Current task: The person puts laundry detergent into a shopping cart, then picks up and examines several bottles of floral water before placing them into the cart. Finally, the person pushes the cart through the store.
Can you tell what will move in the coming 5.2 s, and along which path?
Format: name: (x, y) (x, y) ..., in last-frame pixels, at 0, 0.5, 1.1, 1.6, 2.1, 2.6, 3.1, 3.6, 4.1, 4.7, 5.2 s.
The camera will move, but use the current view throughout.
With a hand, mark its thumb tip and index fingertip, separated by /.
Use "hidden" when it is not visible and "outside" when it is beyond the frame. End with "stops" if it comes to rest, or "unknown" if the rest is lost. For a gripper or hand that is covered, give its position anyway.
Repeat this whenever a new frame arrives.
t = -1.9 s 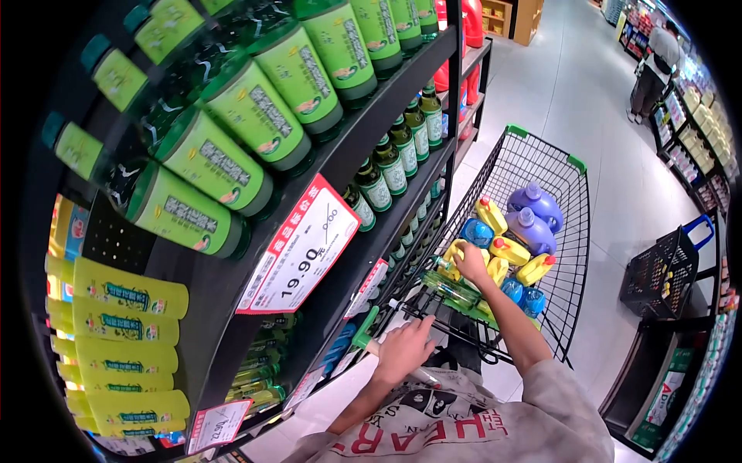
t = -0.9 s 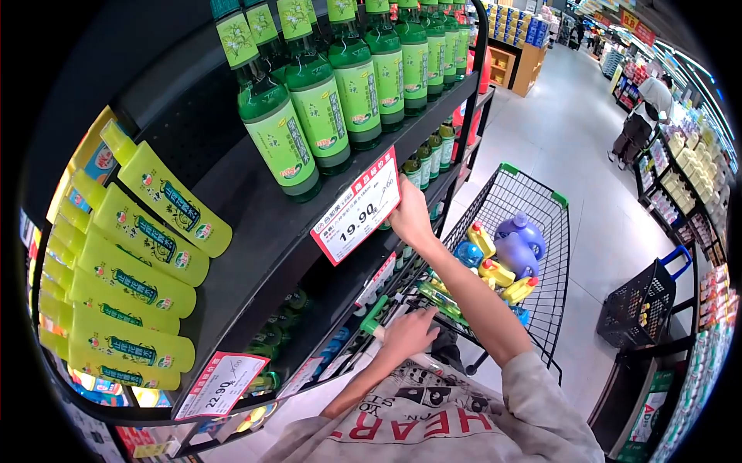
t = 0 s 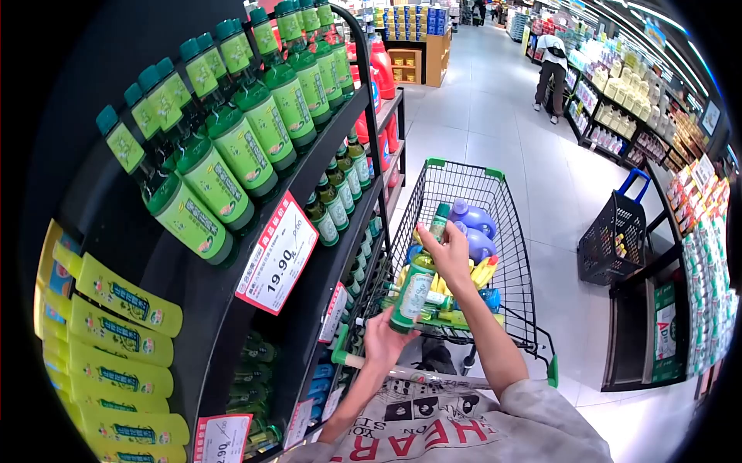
floral water bottle with white label: (417, 281) (405, 302) (409, 306) (412, 299) (423, 302) (428, 303) (428, 301) (447, 276) (433, 275) (426, 293) (426, 293)
left hand: (383, 312)/(404, 301) (393, 306)/(423, 313) (395, 306)/(423, 312) (392, 306)/(414, 305) (400, 309)/(418, 310) (410, 313)/(425, 312) (407, 313)/(419, 315) (392, 320)/(394, 315) stops
right hand: (421, 231)/(436, 240) (411, 268)/(400, 265) (415, 270)/(405, 265) (417, 265)/(406, 264) (435, 259)/(410, 266) (442, 257)/(421, 270) (442, 256)/(420, 270) (477, 242)/(459, 246) (414, 276)/(418, 268) (396, 296)/(403, 290) (395, 295)/(401, 286)

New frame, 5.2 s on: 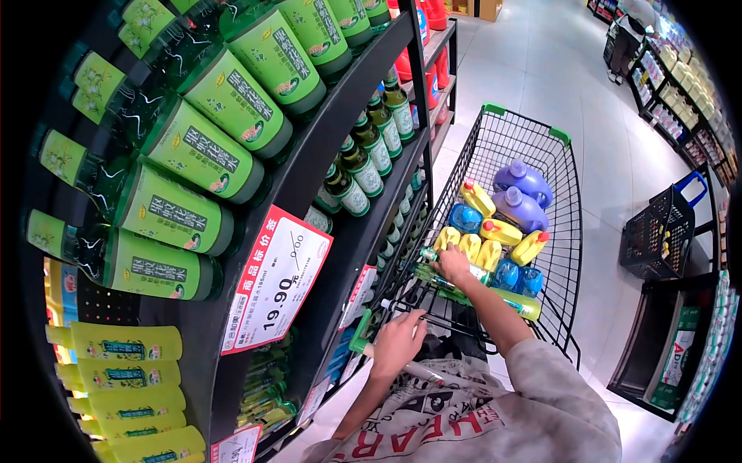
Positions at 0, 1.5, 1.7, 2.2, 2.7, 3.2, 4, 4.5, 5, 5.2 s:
floral water bottle with white label: (349, 193) (360, 204) (379, 233) (448, 298) (445, 300) (449, 304) (466, 295) (467, 305) (468, 309) (477, 299)
left hand: (424, 324)/(423, 313) (425, 328)/(421, 311) (428, 326)/(425, 309) (423, 305)/(455, 312) (424, 305)/(456, 317) unknown
right hand: (432, 266)/(439, 254) (350, 190)/(376, 181) (368, 203)/(407, 198) (450, 246)/(459, 249) (458, 262)/(456, 252) (460, 263)/(459, 253) (487, 253)/(472, 239) (487, 254)/(462, 248) (488, 256)/(464, 249) (508, 254)/(491, 247)

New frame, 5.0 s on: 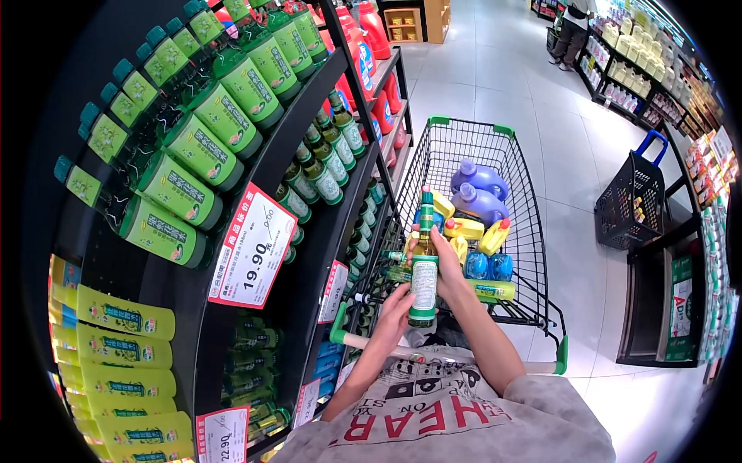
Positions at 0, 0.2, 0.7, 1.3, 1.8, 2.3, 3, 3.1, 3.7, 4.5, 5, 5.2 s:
floral water bottle with white label: (424, 274) (432, 264) (461, 230) (452, 248) (439, 250) stops
green floral water bottle with lime label: (151, 228) (151, 228) (151, 228) (151, 228) (151, 228) (151, 228) (151, 228) (151, 228) (151, 228) (132, 231) (339, 258) (399, 281)
left hand: (412, 295)/(421, 284) (408, 298)/(411, 287) (396, 309)/(391, 296) (397, 309)/(390, 296) (398, 308)/(390, 295) (399, 307)/(391, 294) (398, 307)/(391, 294) (399, 308)/(391, 294) (397, 309)/(388, 294) (397, 313)/(389, 299) (375, 298)/(394, 287) (373, 290)/(416, 291)
right hand: (435, 227)/(414, 227) (452, 222)/(436, 220) (450, 206)/(450, 193) (422, 250)/(420, 239) (412, 250)/(411, 240) (413, 248)/(412, 241) (420, 240)/(422, 227) (416, 228)/(419, 219) (209, 137)/(219, 134) (73, 228)/(97, 202) (264, 183)/(269, 180) (366, 226)/(367, 232)

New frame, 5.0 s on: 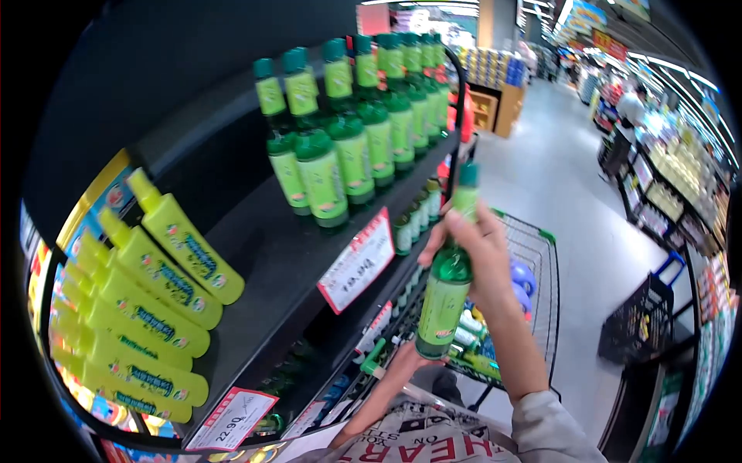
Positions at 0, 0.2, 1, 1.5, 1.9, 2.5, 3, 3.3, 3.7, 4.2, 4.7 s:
green floral water bottle with lime label: (446, 289) (445, 333) (444, 339) (449, 331) (467, 330) (471, 329) (517, 328) (514, 350) (514, 355) (514, 357) (506, 353)
left hand: (425, 340)/(441, 336) (426, 332)/(459, 343) (431, 334)/(457, 347) (432, 334)/(452, 336) (464, 363)/(455, 331) (460, 365)/(456, 336) (447, 366)/(449, 353) stops
right hand: (451, 215)/(445, 214) (450, 277)/(447, 282) (463, 300)/(452, 296) (463, 301)/(451, 299) (486, 298)/(464, 300) (495, 298)/(473, 299) (506, 319)/(507, 313) (496, 347)/(502, 338) (490, 350)/(497, 343) (491, 352)/(500, 341) (493, 298)/(503, 285)

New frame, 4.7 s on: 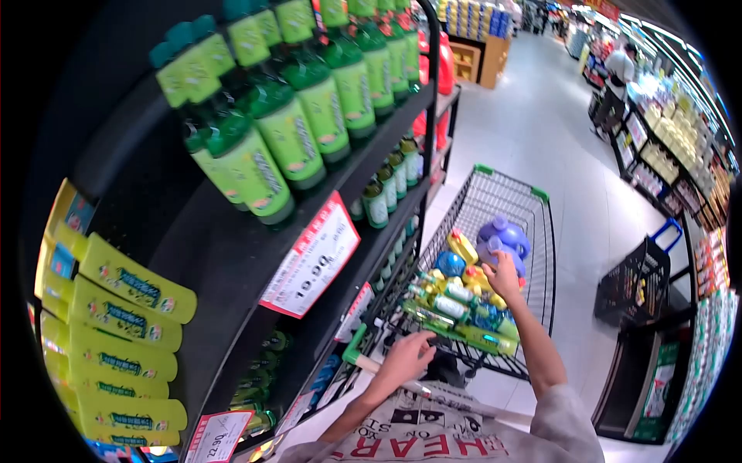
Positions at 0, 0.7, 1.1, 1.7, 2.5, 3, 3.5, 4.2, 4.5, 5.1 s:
green floral water bottle with lime label: (248, 163) (241, 161) (231, 143) (433, 321) (429, 320) (445, 312) (455, 315) (458, 311) (501, 278) (511, 293)
left hand: (433, 350)/(432, 336) (428, 349)/(426, 335) (429, 349)/(428, 335) (406, 325)/(442, 334) (412, 323)/(440, 331) (424, 330)/(431, 312) (451, 357)/(441, 318) (441, 354)/(436, 317) (432, 352)/(436, 338) (425, 347)/(429, 338)
right hand: (484, 269)/(494, 254) (176, 113)/(211, 76) (174, 79)/(209, 40) (439, 271)/(436, 262) (443, 283)/(433, 279) (463, 280)/(444, 278) (475, 277)/(454, 284) (480, 274)/(462, 275) (503, 263)/(496, 258) (492, 292)/(495, 284)

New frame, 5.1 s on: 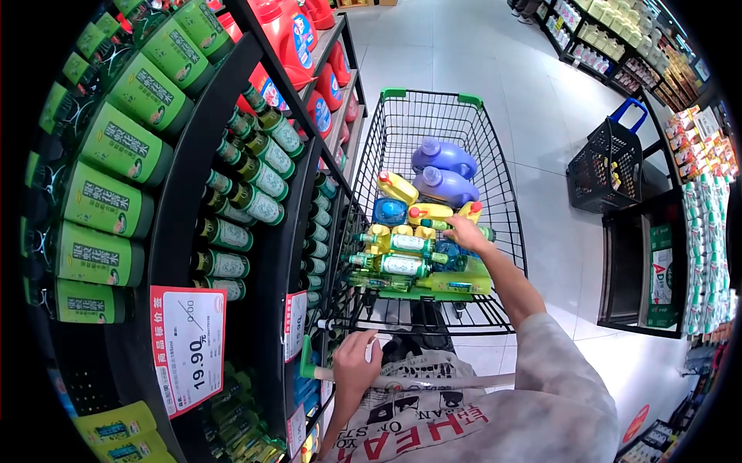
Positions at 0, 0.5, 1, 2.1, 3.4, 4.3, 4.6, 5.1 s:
green floral water bottle with lime label: (466, 230) (465, 242) (454, 247) hidden hidden hidden hidden hidden
floral water bottle with white label: (257, 204) (257, 204) (257, 204) (256, 209) (241, 225) (226, 244) (226, 244) hidden
right hand: (444, 234)/(445, 223) (441, 244)/(444, 233) (434, 224)/(435, 212) (231, 202)/(242, 187) (219, 207)/(223, 194) (224, 186)/(216, 179) (164, 109)/(163, 99) unknown

